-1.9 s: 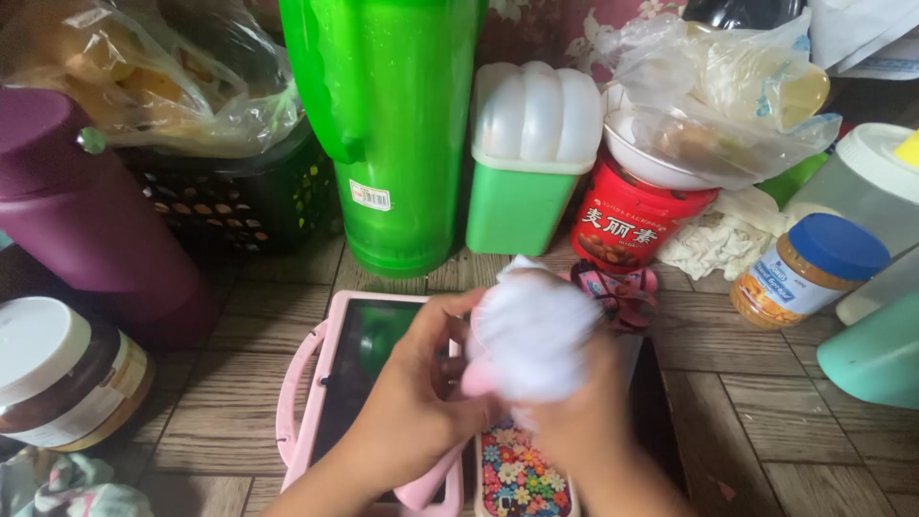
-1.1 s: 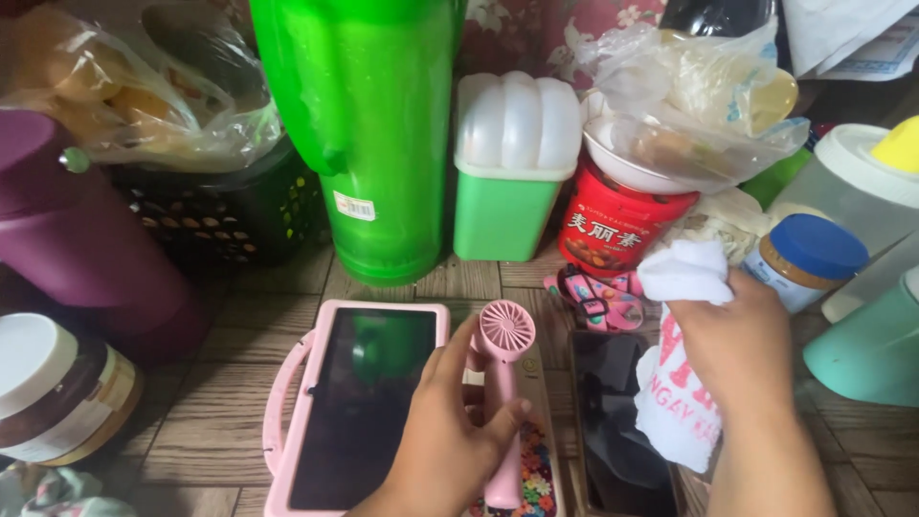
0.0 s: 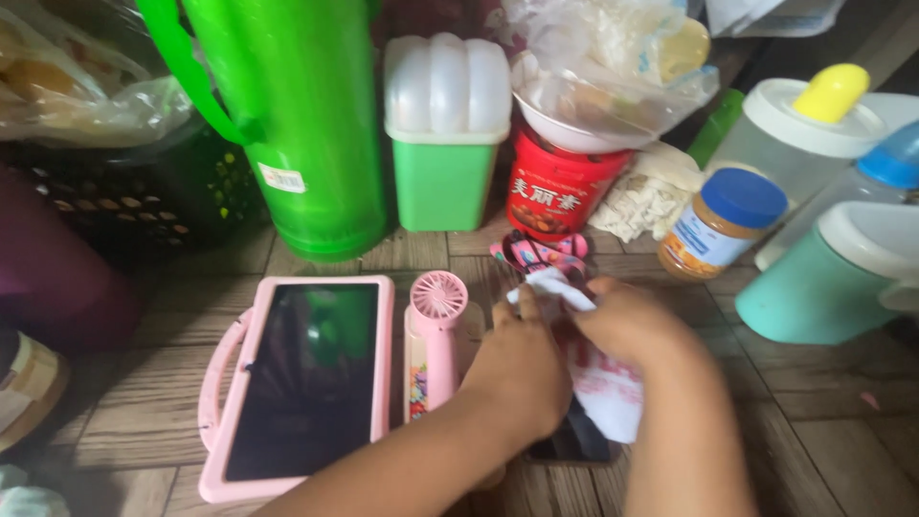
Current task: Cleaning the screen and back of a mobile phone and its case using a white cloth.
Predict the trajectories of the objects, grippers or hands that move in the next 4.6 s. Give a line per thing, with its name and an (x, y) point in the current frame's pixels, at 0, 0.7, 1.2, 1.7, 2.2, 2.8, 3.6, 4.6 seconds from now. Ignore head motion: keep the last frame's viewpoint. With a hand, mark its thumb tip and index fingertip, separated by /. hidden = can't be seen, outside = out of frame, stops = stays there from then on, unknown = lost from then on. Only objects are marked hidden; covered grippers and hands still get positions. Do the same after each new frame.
white cloth with pink lettering: (592, 359) (605, 354) (548, 275) (479, 257) (432, 262) (373, 283) (473, 242) (416, 276)
black smartphone in brown case: (567, 409) (565, 392) (469, 314) (377, 308) (384, 326) (351, 302) (346, 333) (334, 334)
left hand: (549, 362)/(518, 302) (555, 338)/(524, 315) (436, 223)/(501, 245) (369, 244)/(424, 241) (379, 262)/(440, 259) (349, 269)/(397, 252) (374, 267)/(426, 275) (371, 270)/(417, 263)
right hand: (574, 318)/(586, 297) (577, 314)/(574, 323) (550, 231)/(548, 201) (490, 237)/(497, 200) (446, 291)/(441, 229) (390, 358)/(370, 296) (477, 272)/(476, 220) (446, 316)/(442, 263)

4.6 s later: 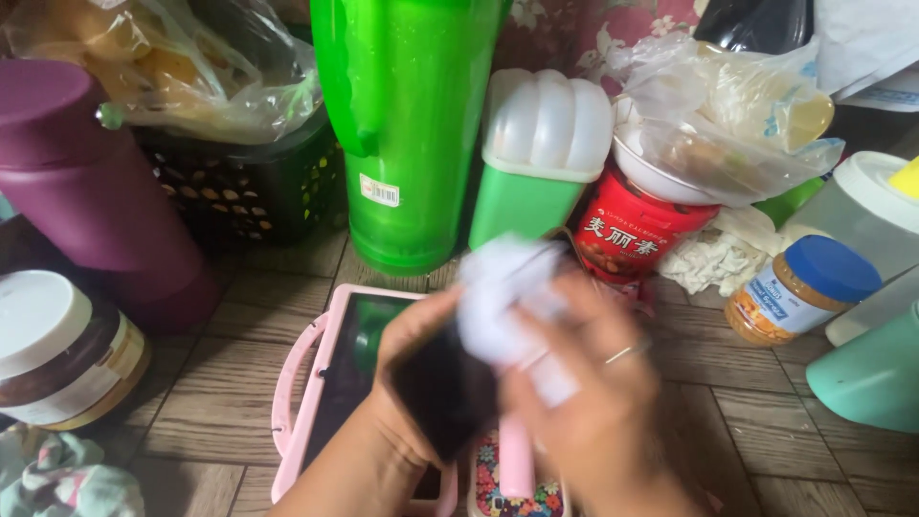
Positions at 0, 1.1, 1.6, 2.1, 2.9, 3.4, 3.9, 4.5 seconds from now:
white cloth with pink lettering: (510, 304) (406, 381) (420, 366) (399, 394) (555, 276) (547, 277) (549, 279) (443, 359)
black smartphone in brown case: (467, 362) (475, 316) (488, 302) (499, 319) (480, 371) (472, 379) (479, 382) (501, 305)
left hand: (458, 290)/(506, 290) (433, 283)/(489, 280) (432, 290)/(475, 310) (435, 284)/(525, 303) (454, 305)/(514, 320) (454, 301)/(504, 321) (464, 299)/(506, 326) (421, 297)/(476, 310)
right hand: (534, 348)/(542, 296) (448, 439)/(414, 396) (452, 423)/(413, 390) (455, 428)/(422, 393) (561, 325)/(560, 263) (559, 327)/(554, 268) (560, 326)/(558, 268) (473, 417)/(453, 368)

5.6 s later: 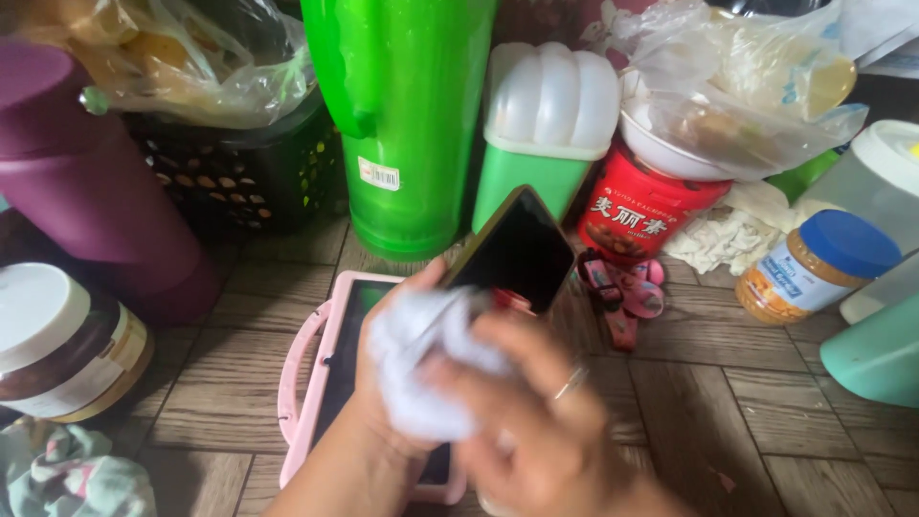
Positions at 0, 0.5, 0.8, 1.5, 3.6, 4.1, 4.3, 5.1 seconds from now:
white cloth with pink lettering: (428, 359) (410, 392) (574, 260) (466, 341) (580, 273) (524, 305) (583, 285) (579, 296)
black smartphone in brown case: (495, 280) (492, 296) (499, 370) (496, 270) (522, 327) (526, 297) (534, 328) (492, 306)
left hand: (426, 266)/(469, 299) (440, 264)/(500, 266) (475, 292)/(523, 302) (441, 278)/(472, 214) (488, 311)/(532, 317) (474, 305)/(492, 294) (483, 312)/(487, 290) (445, 278)/(483, 286)
right hand: (460, 424)/(432, 376) (455, 450)/(423, 411) (570, 306)/(576, 244) (443, 412)/(475, 318) (576, 296)/(593, 262) (555, 339)/(559, 295) (581, 311)/(576, 271) (580, 315)/(591, 281)

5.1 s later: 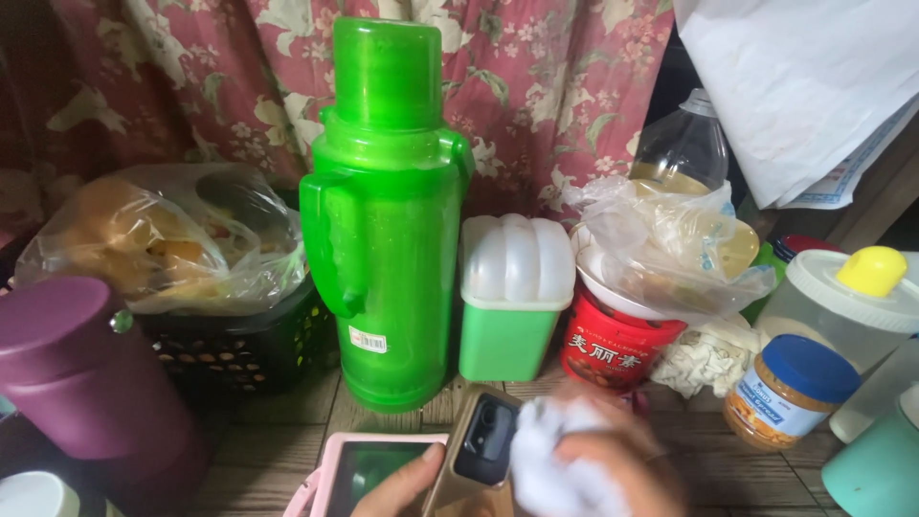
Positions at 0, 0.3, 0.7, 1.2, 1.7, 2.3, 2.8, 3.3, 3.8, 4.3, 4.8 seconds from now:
white cloth with pink lettering: (557, 460) (562, 475) (522, 516) (572, 506) outside outside outside outside (564, 502) (560, 507) (556, 514)
black smartphone in brown case: (481, 467) (491, 482) (480, 501) outside outside outside outside outside outside outside outside
left hand: (433, 442)/(472, 445) (454, 464)/(467, 451) (458, 464)/(462, 464) (467, 488)/outside (456, 481)/outside (460, 483)/outside (474, 478)/outside (474, 470)/outside (479, 474)/outside (468, 476)/outside (470, 501)/outside
right hand: (562, 479)/(566, 444) (549, 488)/(540, 441) outside/(507, 492) (554, 514)/(544, 454) outside/(516, 497) outside/(512, 498) outside/(541, 459) outside/(527, 467) (561, 511)/(547, 457) outside/(537, 469) (553, 509)/(546, 461)

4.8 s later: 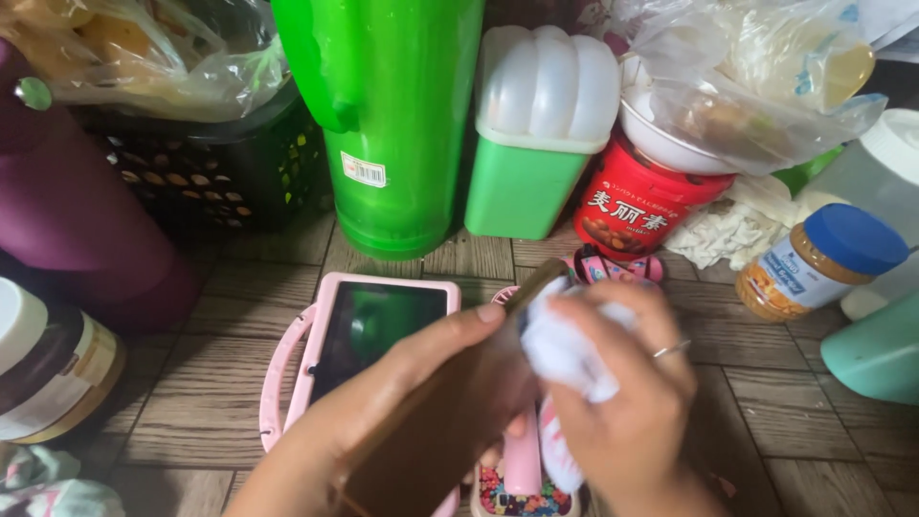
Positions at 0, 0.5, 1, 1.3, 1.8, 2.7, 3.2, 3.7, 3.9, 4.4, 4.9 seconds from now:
white cloth with pink lettering: (570, 352) (573, 354) (624, 347) (526, 389) (547, 362) (625, 327) (566, 271) (520, 282) (522, 268) (503, 283) (446, 308)
black smartphone in brown case: (448, 409) (453, 406) (491, 396) (465, 403) (473, 398) (487, 362) (501, 356) (473, 363) (460, 369) (453, 380) (435, 393)
left hand: (477, 328)/(501, 359) (492, 318)/(513, 406) (512, 325)/(538, 339) (503, 326)/(524, 320) (498, 317)/(508, 313) (486, 313)/(496, 284) (443, 288)/(518, 285) (440, 287)/(496, 304) (435, 277)/(495, 306) (441, 281)/(504, 284) (419, 291)/(465, 283)
right hand: (565, 348)/(568, 297) (550, 362)/(555, 308) (634, 327)/(646, 271) (525, 396)/(519, 350) (531, 383)/(520, 346) (632, 307)/(666, 253) (579, 270)/(582, 205) (538, 314)/(521, 261) (547, 298)/(543, 238) (521, 320)/(512, 256) (493, 347)/(476, 282)

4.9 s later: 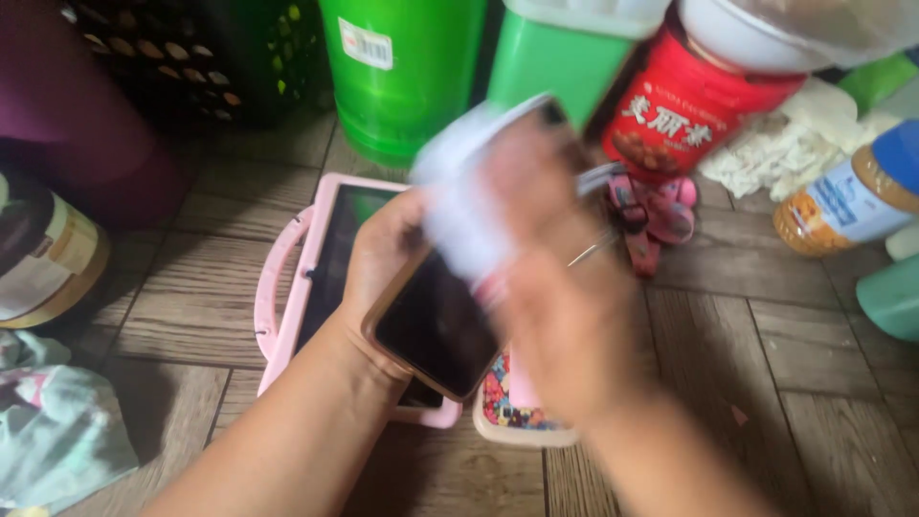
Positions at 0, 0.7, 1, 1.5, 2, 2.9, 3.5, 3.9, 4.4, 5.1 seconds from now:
white cloth with pink lettering: (467, 194) (372, 287) (362, 289) (331, 312) (320, 332) (398, 264) (363, 286) (336, 322) (308, 344) (508, 206)
black smartphone in brown case: (445, 302) (498, 206) (485, 211) (475, 214) (476, 214) (479, 225) (475, 216) (464, 205) (452, 207) (432, 298)
left hand: (433, 184)/(487, 178) (446, 188)/(501, 206) (426, 190)/(485, 186) (385, 153)/(445, 183) (387, 143)/(520, 158) (447, 184)/(525, 189) (418, 175)/(496, 192) (410, 175)/(478, 186) (387, 157)/(494, 171) (427, 184)/(496, 210)
right hand: (520, 245)/(507, 163) (438, 333)/(406, 255) (430, 347)/(403, 268) (413, 362)/(376, 283) (404, 380)/(362, 306) (488, 313)/(474, 217) (447, 327)/(419, 251) (435, 362)/(396, 283) (438, 342)/(426, 258) (528, 292)/(523, 212)

